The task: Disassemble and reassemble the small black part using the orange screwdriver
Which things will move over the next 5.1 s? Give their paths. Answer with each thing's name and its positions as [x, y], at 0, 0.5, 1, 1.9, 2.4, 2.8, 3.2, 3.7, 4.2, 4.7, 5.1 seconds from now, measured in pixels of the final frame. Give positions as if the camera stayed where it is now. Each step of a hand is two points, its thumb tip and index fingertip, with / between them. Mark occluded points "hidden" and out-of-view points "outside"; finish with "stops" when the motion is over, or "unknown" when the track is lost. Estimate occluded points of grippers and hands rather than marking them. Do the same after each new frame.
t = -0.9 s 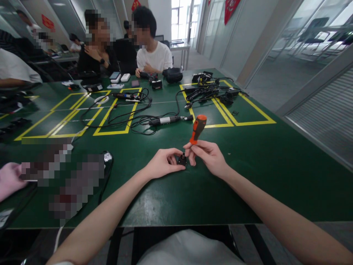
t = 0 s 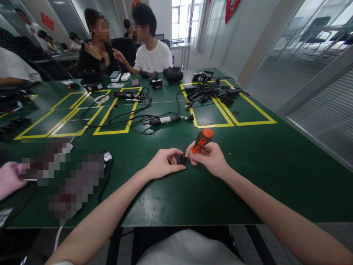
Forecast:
right hand: [185, 158]/[190, 156] [187, 153]/[191, 153] [187, 155]/[189, 155] [187, 156]/[189, 154] [187, 154]/[190, 153] [189, 155]/[189, 152] [191, 152]/[189, 154] [189, 153]/[191, 153] [187, 157]/[188, 155] [191, 150]/[188, 152] [189, 152]/[192, 151]

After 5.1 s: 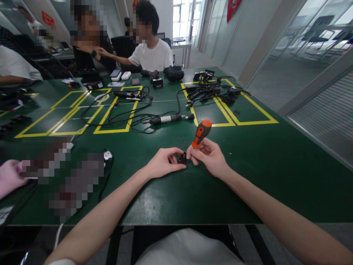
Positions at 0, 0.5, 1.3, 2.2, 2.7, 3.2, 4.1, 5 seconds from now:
orange and black screwdriver: [199, 138] [209, 132] [178, 145] [203, 133] [202, 132] [209, 131] [208, 141] [199, 141]
small black part: [181, 159] [182, 155] [173, 159] [164, 138] [169, 142] [176, 149] [180, 152] [178, 154]
left hand: [187, 168]/[185, 158] [186, 162]/[185, 157] [181, 151]/[175, 159] [170, 139]/[165, 137] [173, 146]/[173, 140] [174, 155]/[180, 147] [173, 156]/[180, 153] [182, 159]/[183, 151]
right hand: [189, 151]/[192, 150] [196, 142]/[192, 146] [177, 159]/[182, 161] [188, 142]/[186, 144] [187, 143]/[186, 145] [193, 140]/[191, 144] [193, 148]/[187, 150] [188, 149]/[183, 153]

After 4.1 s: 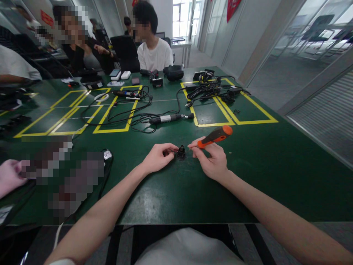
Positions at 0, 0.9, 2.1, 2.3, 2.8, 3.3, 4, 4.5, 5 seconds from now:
orange and black screwdriver: [208, 140] [199, 140] [189, 139] [190, 139] [197, 136] [190, 135] [188, 137] [191, 137] [192, 137]
left hand: [172, 155]/[180, 152] [181, 158]/[183, 150] [181, 159]/[182, 151] [181, 159]/[182, 151] [181, 158]/[182, 151] [182, 159]/[183, 152] [182, 159]/[182, 152] [185, 163]/[179, 155] [179, 164]/[184, 154]
right hand: [193, 148]/[186, 150] [188, 148]/[182, 152] [179, 149]/[183, 151] [179, 149]/[184, 152] [179, 148]/[184, 150] [183, 149]/[182, 150] stops

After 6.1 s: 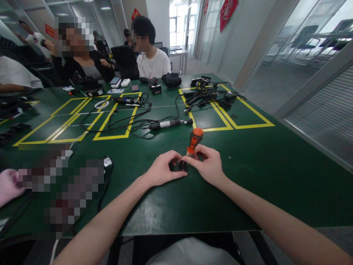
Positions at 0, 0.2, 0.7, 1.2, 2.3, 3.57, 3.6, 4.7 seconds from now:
orange and black screwdriver: [193, 144] [196, 148] [194, 143] [193, 136] [194, 143] [192, 146] [191, 144] [189, 144]
small black part: [181, 165] [175, 159] stops
left hand: [187, 175]/[181, 164] [180, 168]/[179, 154] [180, 166]/[180, 157] [182, 166]/[182, 158] [181, 164]/[184, 156] [180, 165]/[183, 159] stops

